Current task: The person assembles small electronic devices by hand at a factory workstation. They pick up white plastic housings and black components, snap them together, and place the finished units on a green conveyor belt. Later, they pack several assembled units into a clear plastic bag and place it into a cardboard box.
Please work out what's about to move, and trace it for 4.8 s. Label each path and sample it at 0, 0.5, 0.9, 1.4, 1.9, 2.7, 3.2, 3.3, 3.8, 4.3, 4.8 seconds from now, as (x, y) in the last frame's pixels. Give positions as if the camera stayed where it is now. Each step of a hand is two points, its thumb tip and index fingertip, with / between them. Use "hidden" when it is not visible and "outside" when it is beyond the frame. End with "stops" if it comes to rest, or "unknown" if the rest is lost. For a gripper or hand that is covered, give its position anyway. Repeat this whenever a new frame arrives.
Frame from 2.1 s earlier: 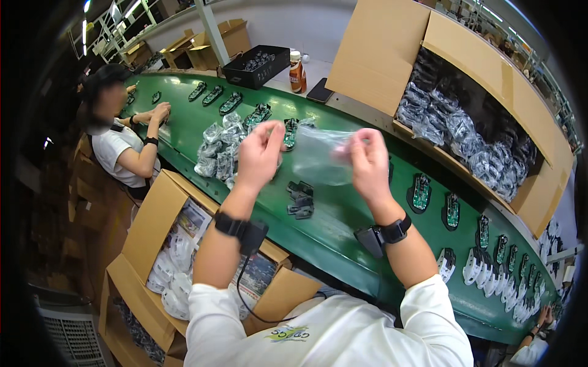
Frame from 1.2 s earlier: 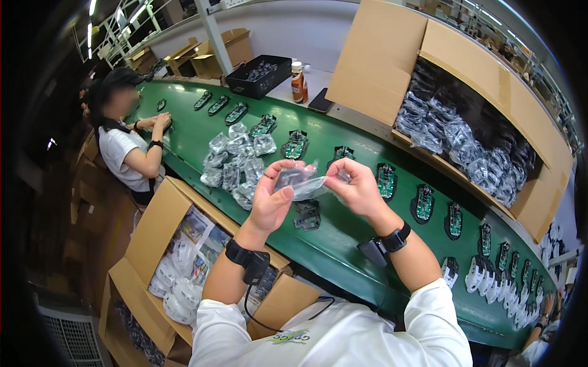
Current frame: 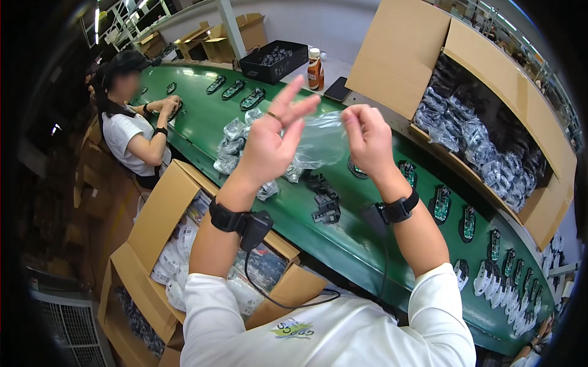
bunch of empty clear plastic bags: hidden (344, 203) (364, 194) (352, 200) (355, 175) (368, 176) (352, 194) (357, 197) (370, 202) (354, 171) (353, 226)
clear bag with black part: hidden (305, 160) (337, 179) (327, 178) (317, 164) hidden hidden hidden hidden hidden hidden
clear bag with black part: (287, 133) (287, 133) (287, 133) (287, 133) (290, 135) (293, 137) (326, 157) (328, 168) (327, 179) (335, 152) hidden
left hand: (294, 124)/(298, 84) (305, 172)/(305, 139) (308, 176)/(302, 144) (320, 179)/(325, 175) (304, 142)/(305, 138) (290, 139)/(286, 122) (308, 163)/(310, 136) (307, 163)/(313, 146) (299, 162)/(302, 155) (302, 142)/(304, 133) (310, 203)/(302, 178)
right hand: (345, 116)/(350, 119) (332, 169)/(333, 145) (349, 156)/(340, 146) (349, 171)/(343, 164) (348, 144)/(349, 141) (370, 148)/(380, 152) (346, 158)/(344, 152) (348, 161)/(344, 156) (354, 162)/(347, 154) (368, 132)/(362, 129) (325, 204)/(324, 172)

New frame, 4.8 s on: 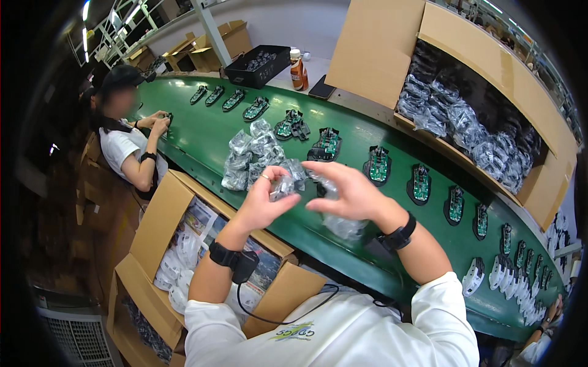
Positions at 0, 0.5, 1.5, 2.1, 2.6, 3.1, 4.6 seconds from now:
bunch of empty clear plastic bags: (344, 223) (353, 204) (365, 181) (355, 211) (349, 209) (344, 209) (350, 183)
clear bag with black part: (287, 179) (326, 169) (326, 156) hidden hidden hidden hidden
clear bag with black part: hidden hidden (300, 182) (305, 174) (322, 180) (318, 183) hidden
left hand: (299, 203)/(291, 178) (296, 189)/(300, 176) (308, 151)/(310, 145) (306, 186)/(307, 162) (302, 185)/(300, 171) (296, 185)/(295, 185) (294, 152)/(292, 149)
right hand: (312, 202)/(310, 170) (346, 163)/(349, 160) (358, 140)/(352, 132) (339, 177)/(336, 165) (335, 173)/(332, 168) (335, 181)/(336, 174) (352, 140)/(353, 138)

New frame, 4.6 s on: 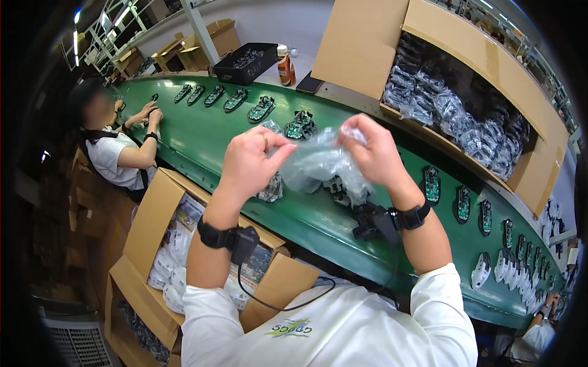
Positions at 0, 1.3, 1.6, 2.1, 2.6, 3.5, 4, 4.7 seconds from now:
bunch of empty clear plastic bags: (345, 174) (330, 201) (347, 186) (365, 165) (377, 179) (361, 216) (362, 197) (388, 150)
clear bag with black part: hidden (295, 171) (304, 170) (322, 154) (333, 169) hidden hidden hidden
clear bag with black part: hidden hidden (299, 209) (299, 209) (299, 209) (316, 181) (329, 155) hidden
left hand: (286, 144)/(284, 141) (298, 173)/(295, 155) (282, 172)/(284, 154) (298, 161)/(298, 158) (305, 169)/(303, 167) (308, 182)/(312, 176) (297, 174)/(298, 137) (310, 183)/(307, 166)
right hand: (345, 130)/(346, 128) (307, 167)/(309, 155) (329, 156)/(323, 148) (357, 135)/(350, 128) (363, 150)/(357, 141) (331, 197)/(323, 153) (355, 164)/(352, 158) (393, 133)/(405, 134)

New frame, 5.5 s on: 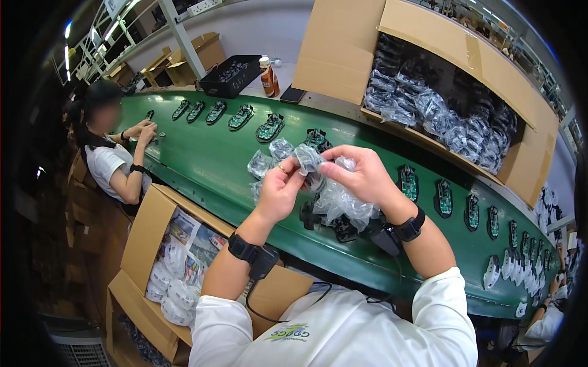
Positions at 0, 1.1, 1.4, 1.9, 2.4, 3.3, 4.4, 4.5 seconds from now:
bunch of empty clear plastic bags: (347, 202) (370, 179) (362, 168) (342, 216) (349, 209) (359, 192) (340, 196) (341, 196)
clear bag with black part: (310, 163) (319, 165) (321, 148) hidden hidden hidden hidden hidden
clear bag with black part: hidden (277, 194) (277, 194) (298, 180) (304, 184) (307, 171) hidden hidden
left hand: (303, 170)/(312, 160) (288, 154)/(289, 153) (288, 156)/(272, 153) (281, 185)/(281, 170) (279, 161)/(283, 161) (291, 144)/(295, 136) (293, 178)/(296, 174) (293, 179)/(295, 175)
right hand: (324, 164)/(325, 164) (349, 147)/(352, 143) (368, 139)/(373, 140) (316, 202)/(305, 162) (327, 169)/(329, 156) (350, 164)/(337, 153) (319, 162)/(316, 153) (320, 164)/(316, 156)

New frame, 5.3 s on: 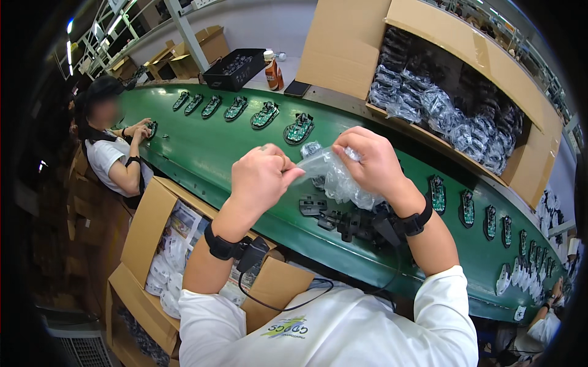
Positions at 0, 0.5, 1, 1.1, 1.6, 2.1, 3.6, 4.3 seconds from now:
bunch of empty clear plastic bags: (351, 182) (373, 175) (388, 174) (391, 178) (404, 187) (381, 198) (385, 183) (384, 198)
clear bag with black part: (317, 167) (341, 152) (362, 151) (364, 153) hidden hidden hidden hidden
clear bag with black part: hidden (331, 177) (331, 177) (331, 177) (331, 177) (344, 163) hidden hidden
left hand: (297, 163)/(291, 159) (322, 157)/(311, 155) (348, 150)/(333, 150) (350, 152)/(334, 154) (349, 150)/(342, 150) (329, 156)/(332, 152) (352, 128)/(359, 122) (350, 155)/(346, 151)
right hand: (336, 154)/(338, 152) (367, 138)/(370, 136) (390, 136)/(393, 137) (391, 138)/(394, 140) (399, 160)/(405, 159) (360, 160)/(362, 145) (371, 146)/(380, 137) (357, 159)/(375, 153)

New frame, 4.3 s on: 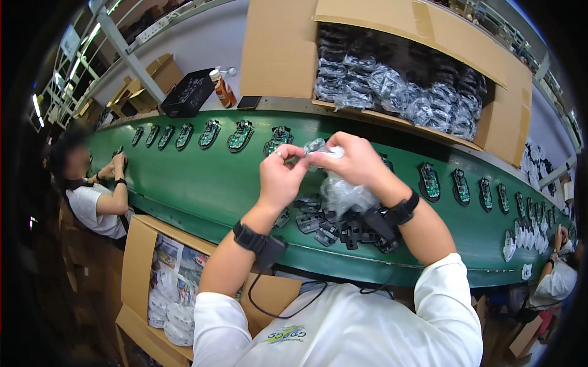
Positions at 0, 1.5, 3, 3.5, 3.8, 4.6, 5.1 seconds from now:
bunch of empty clear plastic bags: (347, 193) (323, 178) (382, 217) (378, 209) (370, 192) (405, 172) (420, 180)
clear bag with black part: (317, 151) (264, 139) (339, 165) hidden hidden hidden hidden
left hand: (306, 158)/(301, 155) (232, 158)/(232, 147) (320, 154)/(330, 154) (367, 214)/(366, 192) (360, 203)/(358, 187) (382, 187)/(383, 184) (403, 231)/(408, 230)
right hand: (309, 160)/(330, 150) (296, 134)/(296, 131) (362, 186)/(357, 171) (350, 169)/(348, 174) (375, 158)/(369, 159) (422, 163)/(408, 137) (413, 180)/(427, 150)

